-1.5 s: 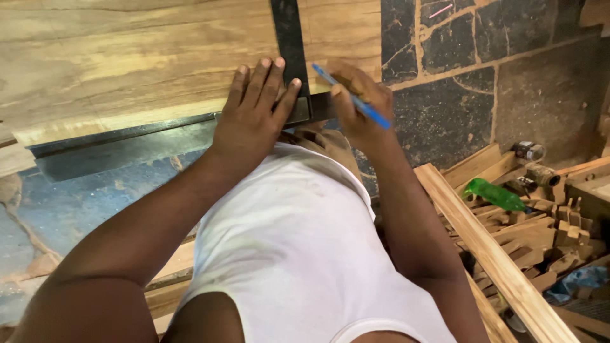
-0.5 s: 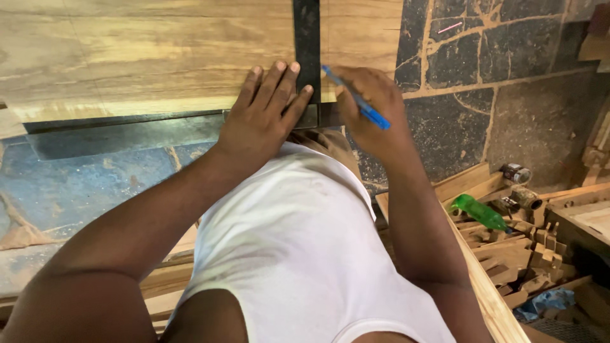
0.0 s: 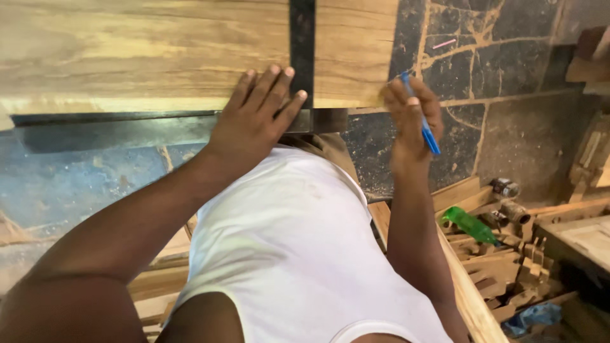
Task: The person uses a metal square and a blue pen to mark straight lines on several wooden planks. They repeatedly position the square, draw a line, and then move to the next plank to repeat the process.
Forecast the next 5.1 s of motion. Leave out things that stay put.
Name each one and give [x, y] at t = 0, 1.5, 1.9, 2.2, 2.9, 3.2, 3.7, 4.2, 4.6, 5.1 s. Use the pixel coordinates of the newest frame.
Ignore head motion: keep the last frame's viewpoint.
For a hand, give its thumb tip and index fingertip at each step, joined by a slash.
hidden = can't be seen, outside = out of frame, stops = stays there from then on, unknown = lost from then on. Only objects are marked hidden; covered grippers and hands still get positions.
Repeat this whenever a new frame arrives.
metal try square: [302, 52] [349, 55] [349, 47] [349, 44] [347, 35] [346, 26] [350, 16] [196, 68] [195, 74] [202, 97]
blue pen: [420, 114] [390, 139] [396, 107] [397, 86] [394, 13] [387, 122] [395, 63] [428, 92] [358, 126] [259, 165]
left hand: [282, 117]/[300, 90] [324, 105]/[346, 80] [327, 108]/[347, 79] [335, 117]/[347, 80] [326, 108]/[342, 78] [323, 106]/[339, 78] [324, 110]/[341, 80] [234, 132]/[214, 120] [219, 135]/[222, 132] [254, 135]/[255, 134]
right hand: [401, 94]/[400, 85] [390, 125]/[377, 108] [393, 95]/[387, 73] [388, 72]/[386, 51] [380, 11]/outside [370, 106]/[365, 100] [373, 51]/[371, 48] [404, 85]/[398, 80] [333, 127]/[327, 112] [253, 184]/[237, 166]

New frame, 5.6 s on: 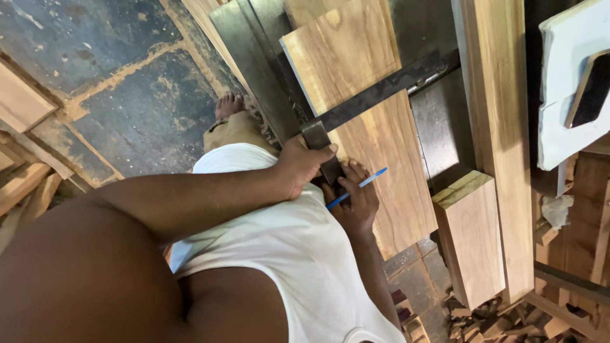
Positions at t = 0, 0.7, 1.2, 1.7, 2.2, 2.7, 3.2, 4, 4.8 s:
metal try square: [362, 102] [360, 100] [359, 100] [359, 98] [369, 92] [369, 89] [343, 108] [347, 95] [338, 85]
blue pen: [356, 188] [357, 187] [358, 186] [382, 178] [349, 90] [354, 83] [375, 74] [337, 183] [327, 176]
left hand: [335, 146]/[329, 145] [332, 143]/[329, 145] [333, 146]/[329, 145] [334, 144]/[328, 143] [335, 145]/[330, 143] [332, 145]/[329, 143] [330, 146]/[328, 143] [323, 140]/[318, 137] [316, 132]/[314, 129]
right hand: [323, 182]/[341, 178] [322, 183]/[342, 180] [325, 183]/[343, 183] [377, 177]/[365, 157] [332, 102]/[334, 102] [331, 96]/[334, 98] [346, 81]/[350, 85] [315, 178]/[325, 163] [305, 169]/[317, 159]

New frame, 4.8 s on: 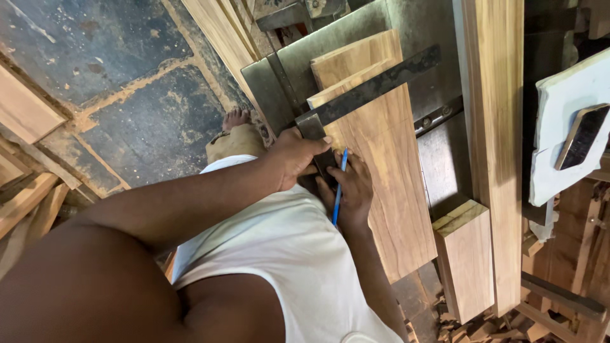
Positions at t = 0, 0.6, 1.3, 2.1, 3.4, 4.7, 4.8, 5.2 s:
metal try square: [358, 97] [357, 95] [330, 109] [350, 94] [275, 42] [477, 241] [480, 249] [427, 188]
blue pen: [339, 187] [340, 188] [367, 77] [416, 45] [387, 270] [436, 286] [437, 287] [395, 273]
wide wooden plank with wavy grain: [376, 170] [376, 170] [376, 170] [376, 170] [376, 179] [468, 279] [459, 269] [476, 254]
left hand: [331, 141]/[329, 137] [331, 140]/[328, 136] [323, 142]/[320, 139] [323, 141]/[319, 137] [291, 102]/[281, 85] [440, 268]/[447, 255] [438, 279]/[448, 269] [388, 232]/[388, 233]
right hand: [318, 177]/[331, 170] [325, 177]/[334, 167] [339, 85]/[344, 88] [376, 56]/[378, 60] [394, 262]/[400, 263] [438, 277]/[452, 280] [441, 279]/[456, 283] [388, 264]/[410, 259]

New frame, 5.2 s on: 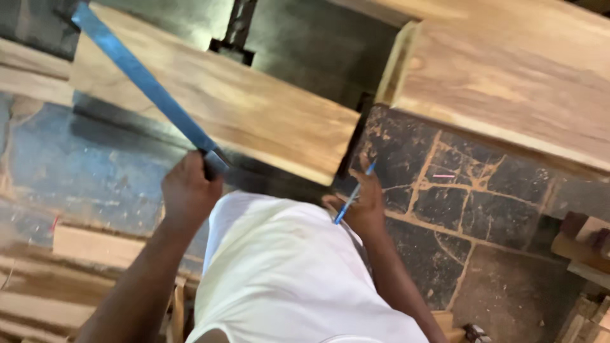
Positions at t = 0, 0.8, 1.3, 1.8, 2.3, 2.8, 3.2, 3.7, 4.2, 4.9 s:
metal try square: [164, 103] [239, 99] [291, 91] [292, 90] [292, 90] [291, 89] [291, 89] [289, 86] [288, 80] [288, 80]
blue pen: [355, 193] [359, 154] [356, 144] [351, 143] [349, 143] [349, 142] [350, 145] [326, 133] [311, 113] [313, 109]
wide pale wooden plank with dark streaks: [214, 100] [218, 75] [224, 76] [219, 74] [216, 73] [214, 73] stops
left hand: [220, 161]/[208, 161] [218, 150]/[229, 134] [274, 122]/[291, 104] [275, 122]/[292, 103] [274, 122]/[292, 103] [274, 122]/[291, 102] [276, 122]/[290, 102] [275, 121]/[288, 101] stops
right hand: [336, 191]/[360, 167] [338, 138]/[362, 131] [340, 131]/[357, 128] [334, 131]/[351, 127] [332, 130]/[351, 127] [330, 130]/[351, 127] [331, 133]/[351, 129] [318, 120]/[316, 113] [301, 102]/[302, 94] [302, 101]/[302, 96]

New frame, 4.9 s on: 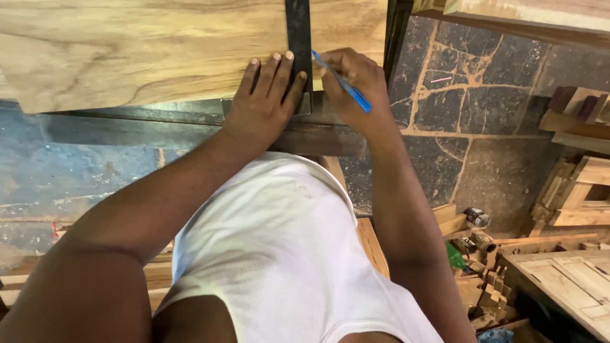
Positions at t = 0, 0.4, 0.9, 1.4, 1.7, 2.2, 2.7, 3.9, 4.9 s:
metal try square: [299, 43] [299, 46] [301, 50] [302, 51] [302, 52] [300, 51] [301, 49] [296, 27] [294, 37]
blue pen: [342, 82] [346, 101] [360, 109] [361, 109] [360, 109] [353, 119] [351, 120] [341, 15] [366, 5]
left hand: [289, 100]/[301, 71] [290, 101]/[301, 72] [290, 100]/[303, 74] [289, 100]/[304, 74] [290, 100]/[304, 74] [288, 100]/[303, 74] [289, 101]/[303, 74] [288, 105]/[297, 75] [277, 118]/[291, 89]
right hand: [325, 73]/[325, 66] [331, 96]/[330, 87] [345, 95]/[343, 82] [346, 96]/[345, 83] [344, 96]/[343, 83] [338, 105]/[336, 100] [331, 106]/[329, 99] [331, 17]/outside outside

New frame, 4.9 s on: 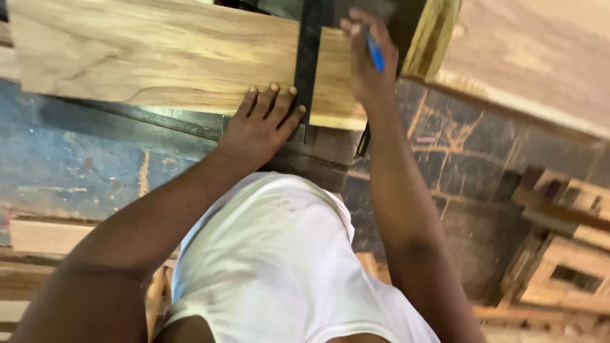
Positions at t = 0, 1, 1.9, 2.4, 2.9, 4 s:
metal try square: [308, 62] [363, 100] [395, 100] [397, 101] [399, 98] [403, 100]
blue pen: [373, 47] [404, 92] [414, 94] [416, 95] [414, 92] [440, 111]
wide pale wooden plank with dark streaks: [191, 59] [221, 61] [234, 57] stops
left hand: [281, 129]/[298, 105] [330, 157]/[348, 140] [364, 157]/[384, 137] [366, 157]/[386, 138] [366, 157]/[385, 139] [374, 155]/[392, 137]
right hand: [353, 26]/[351, 8] [404, 85]/[410, 68] [412, 84]/[417, 68] [413, 86]/[418, 68] [411, 84]/[416, 66] [431, 101]/[427, 95]

